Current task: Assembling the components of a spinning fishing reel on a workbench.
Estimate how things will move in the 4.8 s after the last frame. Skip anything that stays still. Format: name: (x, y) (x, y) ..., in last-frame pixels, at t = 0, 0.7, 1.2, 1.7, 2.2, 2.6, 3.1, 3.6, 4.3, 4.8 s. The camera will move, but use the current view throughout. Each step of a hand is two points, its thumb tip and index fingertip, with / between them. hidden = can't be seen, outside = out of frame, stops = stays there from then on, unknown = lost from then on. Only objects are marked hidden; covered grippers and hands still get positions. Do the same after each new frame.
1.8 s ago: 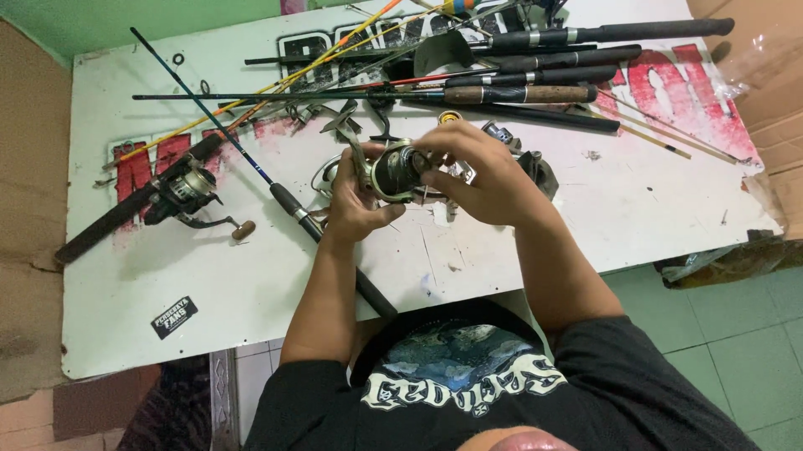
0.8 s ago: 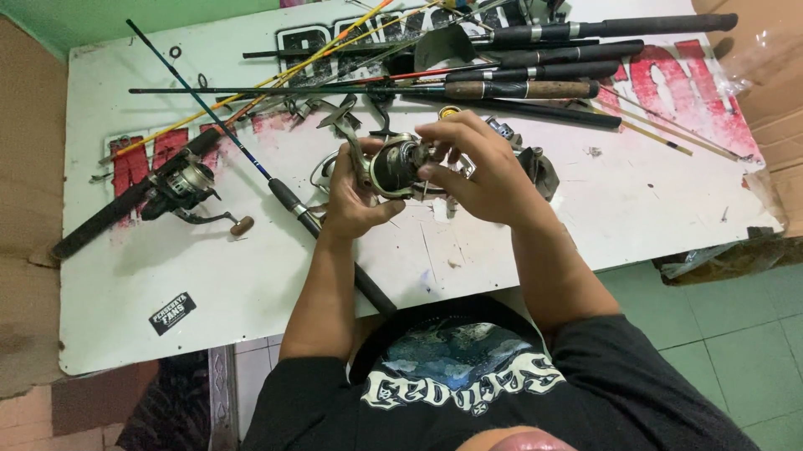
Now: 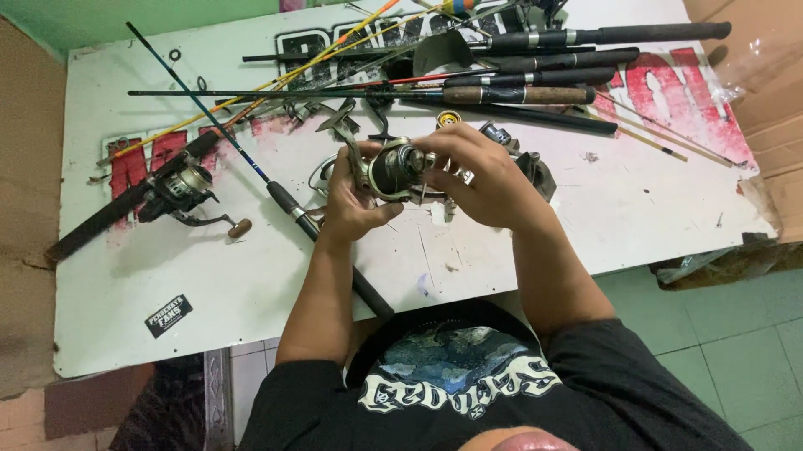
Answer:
right hand: (424, 173)/(414, 148) (427, 176)/(412, 154) (427, 168)/(419, 150) (426, 179)/(417, 154) (429, 176)/(428, 154) (432, 174)/(430, 154) (433, 173)/(424, 143) (433, 180)/(419, 156) stops

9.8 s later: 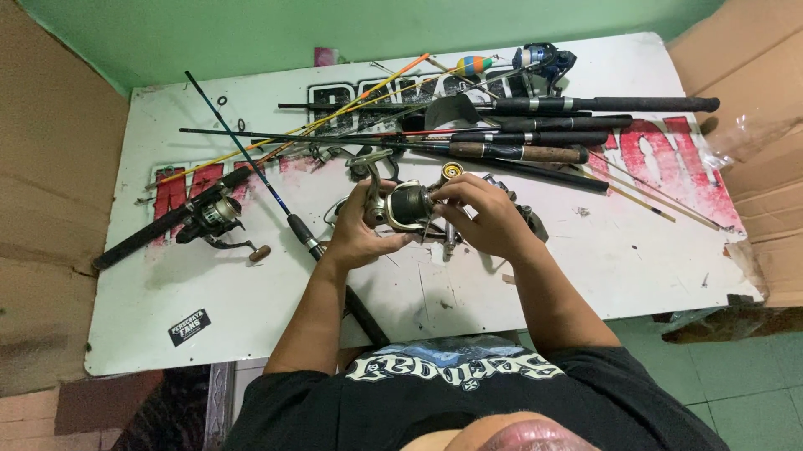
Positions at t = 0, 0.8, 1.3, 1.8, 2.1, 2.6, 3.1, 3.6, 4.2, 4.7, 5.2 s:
right hand: (437, 206)/(434, 196) (443, 208)/(432, 195) (444, 207)/(434, 193) (444, 208)/(441, 199) (442, 200)/(445, 209) (443, 206)/(445, 210) (444, 206)/(444, 207) (442, 206)/(439, 194) stops

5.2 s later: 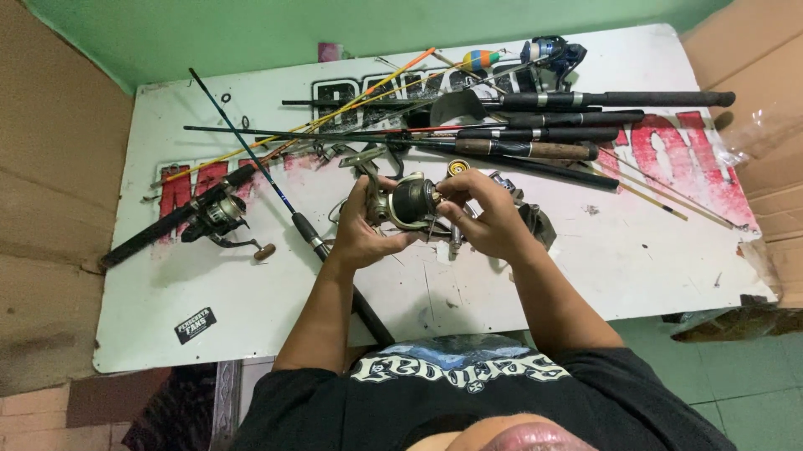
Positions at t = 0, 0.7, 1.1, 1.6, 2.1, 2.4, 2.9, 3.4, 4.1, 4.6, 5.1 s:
silver spinning reel with dark spool: (404, 200) (413, 200) (419, 201) (415, 208) (412, 210) (412, 211) (412, 209) (412, 202) (414, 176) stops
left hand: (421, 236)/(396, 184) (432, 234)/(412, 187) (430, 230)/(397, 162) (433, 245)/(416, 184) (376, 201)/(409, 180) (386, 205)/(417, 193) (422, 223)/(421, 189) (399, 202)/(414, 185) (390, 190)/(386, 159) (407, 194)/(386, 152) (412, 203)/(395, 160)
right hand: (438, 202)/(435, 189) (424, 209)/(425, 173) (431, 209)/(433, 171) (433, 219)/(431, 181) (429, 222)/(429, 184) (428, 220)/(429, 185) (427, 222)/(426, 184) (423, 208)/(429, 173) (419, 201)/(441, 151) (428, 193)/(442, 166) (424, 195)/(450, 177)

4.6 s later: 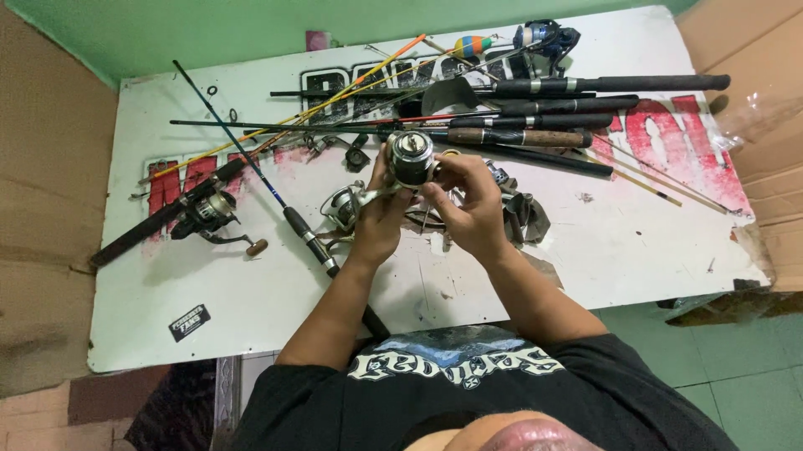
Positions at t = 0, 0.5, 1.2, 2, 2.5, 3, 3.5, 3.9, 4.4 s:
silver spinning reel with dark spool: (408, 164) (409, 167) (398, 164) (416, 171) (409, 164) (410, 160) (390, 154) (395, 154) (416, 169)
left hand: (399, 186)/(377, 143) (405, 195)/(387, 151) (400, 188)/(376, 151) (408, 201)/(387, 191) (402, 189)/(380, 184) (401, 184)/(379, 178) (389, 183)/(367, 175) (397, 182)/(373, 172) (409, 195)/(388, 186)
right hand: (420, 185)/(434, 156) (416, 187)/(442, 168) (417, 197)/(428, 170) (421, 204)/(428, 145) (421, 194)/(440, 152) (435, 186)/(434, 173) (417, 222)/(416, 221) (405, 220)/(409, 207) (432, 184)/(443, 135)

